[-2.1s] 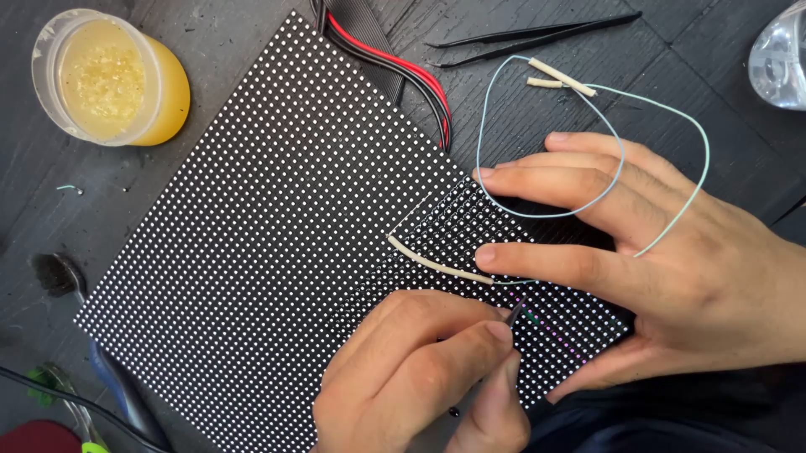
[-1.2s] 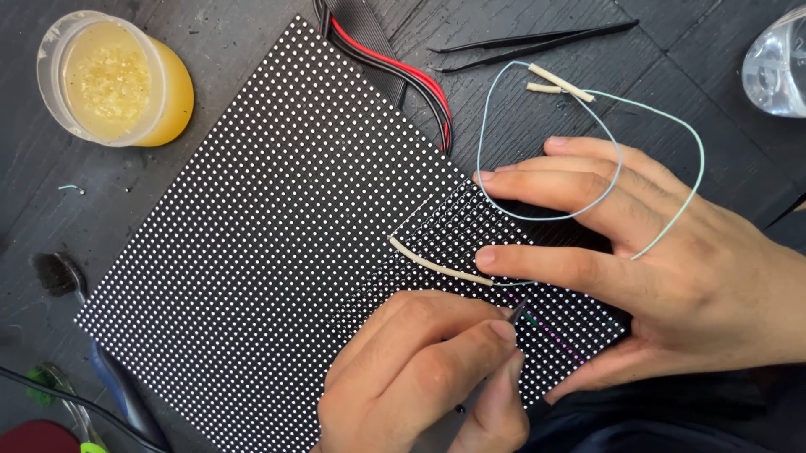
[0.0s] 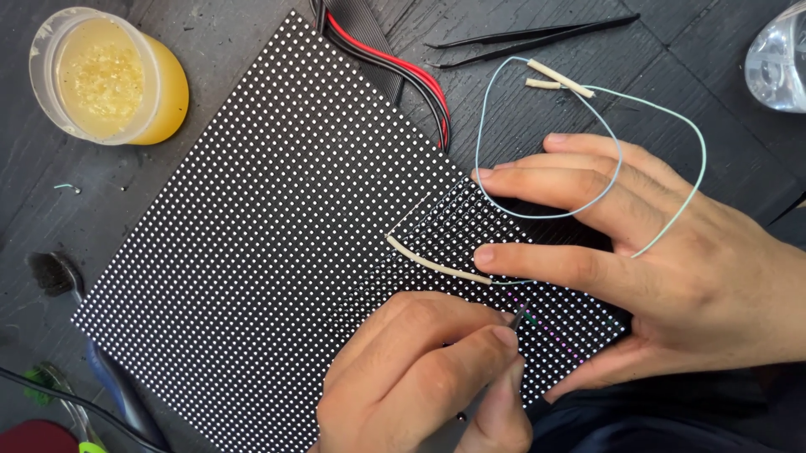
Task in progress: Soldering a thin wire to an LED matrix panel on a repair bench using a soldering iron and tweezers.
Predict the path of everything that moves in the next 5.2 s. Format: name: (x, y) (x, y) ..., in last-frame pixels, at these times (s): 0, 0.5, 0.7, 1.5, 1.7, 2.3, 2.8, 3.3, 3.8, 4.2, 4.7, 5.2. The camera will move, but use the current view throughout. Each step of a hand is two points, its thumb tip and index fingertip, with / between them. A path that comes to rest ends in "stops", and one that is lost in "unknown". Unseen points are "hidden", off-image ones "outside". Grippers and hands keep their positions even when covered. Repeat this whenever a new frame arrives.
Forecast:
left hand: (513, 349)/(517, 352) (514, 342)/(512, 339) (513, 349)/(510, 341) (522, 343)/(517, 334) (524, 346)/(519, 336) (533, 345)/(521, 339) (531, 350)/(525, 339) (531, 350)/(525, 339) (531, 349)/(526, 341) (526, 348)/(524, 344) (522, 348)/(513, 334) (524, 344)/(516, 332)

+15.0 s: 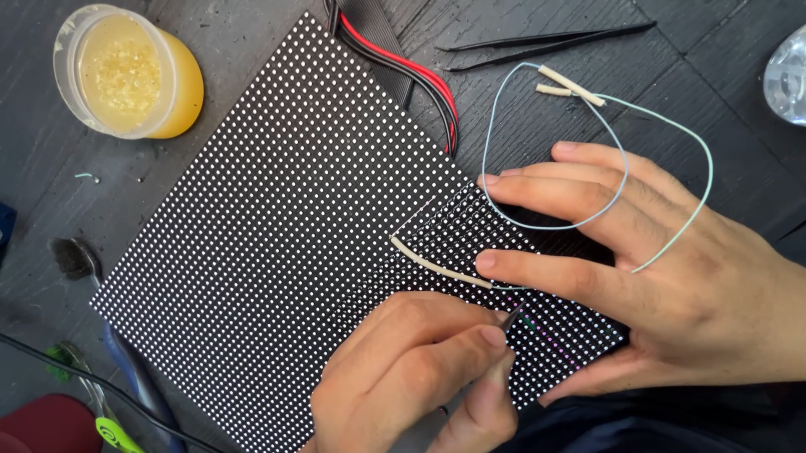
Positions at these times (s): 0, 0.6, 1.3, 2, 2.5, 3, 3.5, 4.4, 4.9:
left hand: (508, 356)/(502, 341) (512, 355)/(498, 342) (513, 358)/(499, 344) (501, 346)/(495, 333) (508, 346)/(504, 332) (508, 344)/(506, 336) (513, 337)/(502, 330) (496, 334)/(491, 325) (509, 343)/(503, 331)

